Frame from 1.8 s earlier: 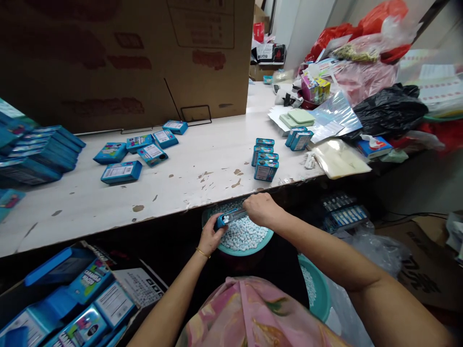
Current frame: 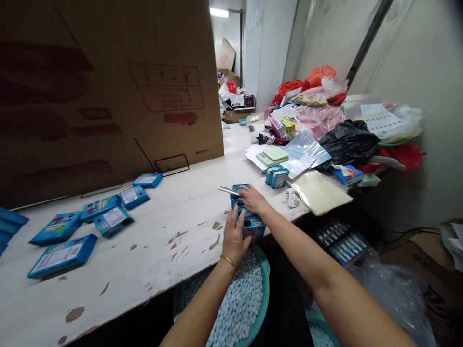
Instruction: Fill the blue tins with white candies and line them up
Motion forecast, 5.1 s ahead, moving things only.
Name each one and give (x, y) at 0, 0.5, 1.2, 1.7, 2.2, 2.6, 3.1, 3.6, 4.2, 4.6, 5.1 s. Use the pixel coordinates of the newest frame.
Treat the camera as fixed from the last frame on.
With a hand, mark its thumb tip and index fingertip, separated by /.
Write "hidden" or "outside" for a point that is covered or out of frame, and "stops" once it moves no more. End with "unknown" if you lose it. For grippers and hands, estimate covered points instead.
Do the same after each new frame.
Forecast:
metal scoop: (230, 191) (205, 174) (225, 265) (256, 296) (263, 286) (236, 283) (236, 278) (221, 292) (217, 296) (224, 288) (240, 286)
blue candy tin: (253, 227) (232, 195) stops
blue candy tin: (114, 221) (114, 221) (159, 252) (159, 285) (197, 325) (222, 298) (198, 307) (200, 302) (203, 299) (205, 295) (217, 296)
group of four blue tins: (242, 200) (218, 179) (223, 183) stops
left hand: (250, 233)/(245, 211) (234, 200)/(225, 182) (169, 264)/(167, 242) (163, 302)/(163, 264) (187, 329)/(187, 322) (214, 293)/(215, 295) (192, 318)/(188, 298) (208, 309)/(204, 291) (210, 307)/(206, 289) (209, 308)/(204, 288) (213, 301)/(210, 287)
right hand: (239, 198)/(235, 193) (216, 178)/(211, 176) (235, 274)/(231, 266) (269, 309)/(262, 297) (276, 288)/(269, 284) (239, 290)/(235, 284) (251, 285)/(242, 276) (237, 288)/(234, 281) (232, 288)/(230, 279) (240, 285)/(240, 279) (244, 290)/(239, 282)

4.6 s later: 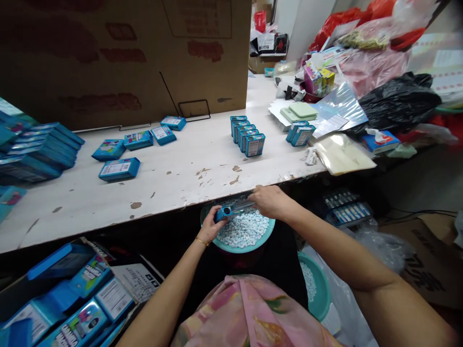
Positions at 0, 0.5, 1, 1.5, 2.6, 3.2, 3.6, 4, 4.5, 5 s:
metal scoop: (242, 205) (250, 217) (245, 208) (230, 209) (247, 215) (238, 210) (233, 208) (253, 217) (243, 211) (235, 212)
blue candy tin: (224, 213) (232, 217) (218, 215) (218, 216) (225, 213) (219, 217) (218, 216) (227, 219) (214, 216) (217, 218)
left hand: (227, 220)/(223, 209) (229, 217)/(227, 211) (217, 221)/(211, 211) (224, 220)/(220, 210) (221, 216)/(218, 208) (225, 220)/(222, 211) (224, 221)/(219, 211) (226, 223)/(222, 213) (213, 223)/(209, 212) (223, 222)/(219, 212)
right hand: (255, 205)/(254, 203) (252, 220)/(249, 215) (259, 209)/(254, 204) (243, 205)/(241, 203) (254, 218)/(251, 212) (251, 210)/(246, 204) (247, 206)/(247, 204) (262, 219)/(259, 215) (256, 216)/(252, 210) (246, 213)/(244, 207)

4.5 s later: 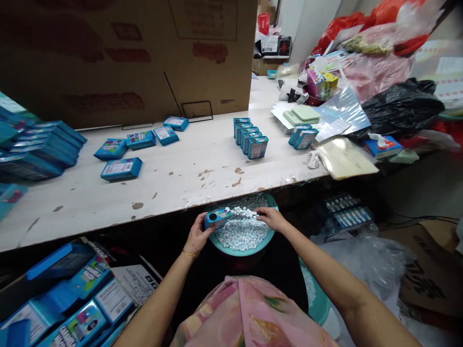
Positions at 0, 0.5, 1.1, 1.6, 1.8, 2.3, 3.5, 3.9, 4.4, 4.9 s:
metal scoop: (245, 213) (237, 215) (236, 217) (255, 220) (254, 221) (239, 214) (238, 187) (235, 169) (267, 163) (259, 220)
blue candy tin: (216, 218) (220, 220) (220, 222) (226, 221) (231, 219) (219, 217) (221, 208) (241, 177) (262, 157) (262, 157)
blue candy tin: (121, 169) (121, 169) (121, 169) (121, 169) (121, 169) (121, 169) (121, 169) (121, 169) (130, 170) (210, 228)
left hand: (215, 225)/(210, 214) (225, 225)/(221, 214) (224, 228)/(221, 217) (224, 226)/(219, 216) (228, 223)/(224, 214) (223, 223)/(219, 212) (216, 216)/(213, 204) (194, 188)/(182, 169) (130, 165)/(109, 170) (205, 226)/(202, 218)
right hand: (258, 219)/(254, 213) (249, 216)/(246, 210) (247, 217)/(248, 213) (262, 224)/(259, 220) (255, 224)/(254, 219) (254, 215)/(250, 211) (247, 198)/(246, 197) (248, 174)/(241, 166) (266, 174)/(264, 165) (273, 224)/(268, 220)

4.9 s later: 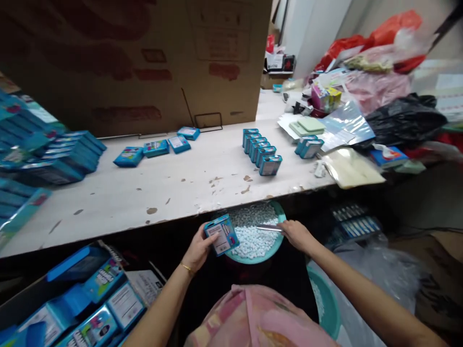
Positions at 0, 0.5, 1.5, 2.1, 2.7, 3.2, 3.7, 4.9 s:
metal scoop: (268, 227) (258, 227) (252, 221) (258, 226) (254, 219) (249, 220) (274, 224) (248, 221)
blue candy tin: (222, 234) (247, 231) (240, 224) (240, 228) (232, 224) (237, 224) stops
left hand: (218, 232)/(214, 224) (246, 224)/(241, 222) (245, 229)/(243, 218) (239, 223)/(233, 221) (237, 229)/(233, 218) (240, 230)/(240, 218) (233, 226)/(228, 217) (242, 231)/(239, 220)
right hand: (282, 232)/(277, 228) (259, 231)/(255, 226) (263, 217)/(259, 217) (261, 230)/(259, 226) (268, 222)/(262, 216) (260, 216)/(257, 215) (283, 226)/(280, 224) (258, 222)/(258, 219)

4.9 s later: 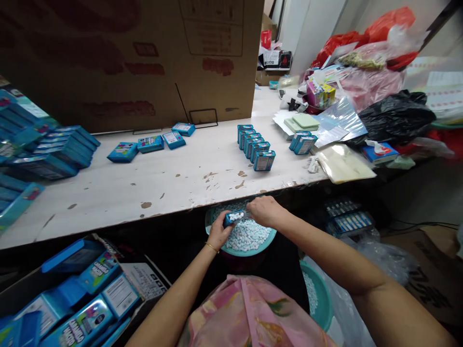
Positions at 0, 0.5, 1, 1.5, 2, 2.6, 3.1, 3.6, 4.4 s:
metal scoop: (239, 214) (259, 222) (247, 215) (241, 214) (239, 215) (260, 213) (251, 223) (243, 216) (241, 203)
left hand: (234, 224)/(232, 214) (225, 220)/(220, 214) (220, 223)/(215, 213) (233, 223)/(231, 212) (232, 224)/(230, 213) (231, 225)/(228, 215) (229, 220)/(224, 212) (231, 224)/(229, 213) (230, 226)/(228, 215)
right hand: (249, 215)/(250, 212) (267, 224)/(264, 222) (257, 222)/(254, 216) (253, 215)/(251, 212) (249, 213)/(251, 211) (272, 216)/(269, 213) (253, 225)/(251, 220) (254, 217)/(251, 213) (255, 211)/(252, 204)

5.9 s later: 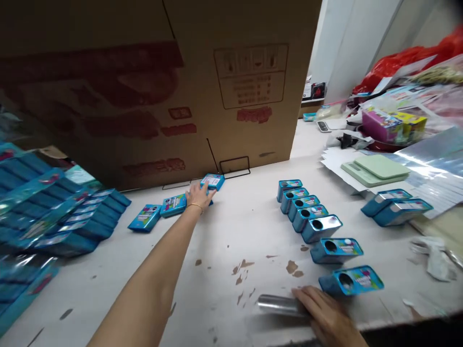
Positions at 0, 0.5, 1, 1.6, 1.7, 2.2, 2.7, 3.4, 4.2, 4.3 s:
metal scoop: (281, 306) (283, 299) (282, 297) outside outside outside outside outside outside outside
blue candy tin: (200, 198) (214, 251) (228, 262) stops
blue candy tin: (213, 181) (234, 222) (243, 232) stops
blue candy tin: (145, 218) (145, 218) (143, 226) (187, 289) (192, 305) outside outside outside outside outside
blue candy tin: (174, 205) (174, 205) (177, 212) (217, 251) stops
left hand: (213, 190)/(207, 181) (241, 235)/(234, 219) (175, 211)/(167, 205) (190, 309)/(164, 282) (190, 333)/(181, 301) outside outside outside outside outside
right hand: (320, 312)/(292, 289) (312, 310)/(295, 290) (310, 309)/(295, 291) outside outside outside outside outside outside outside

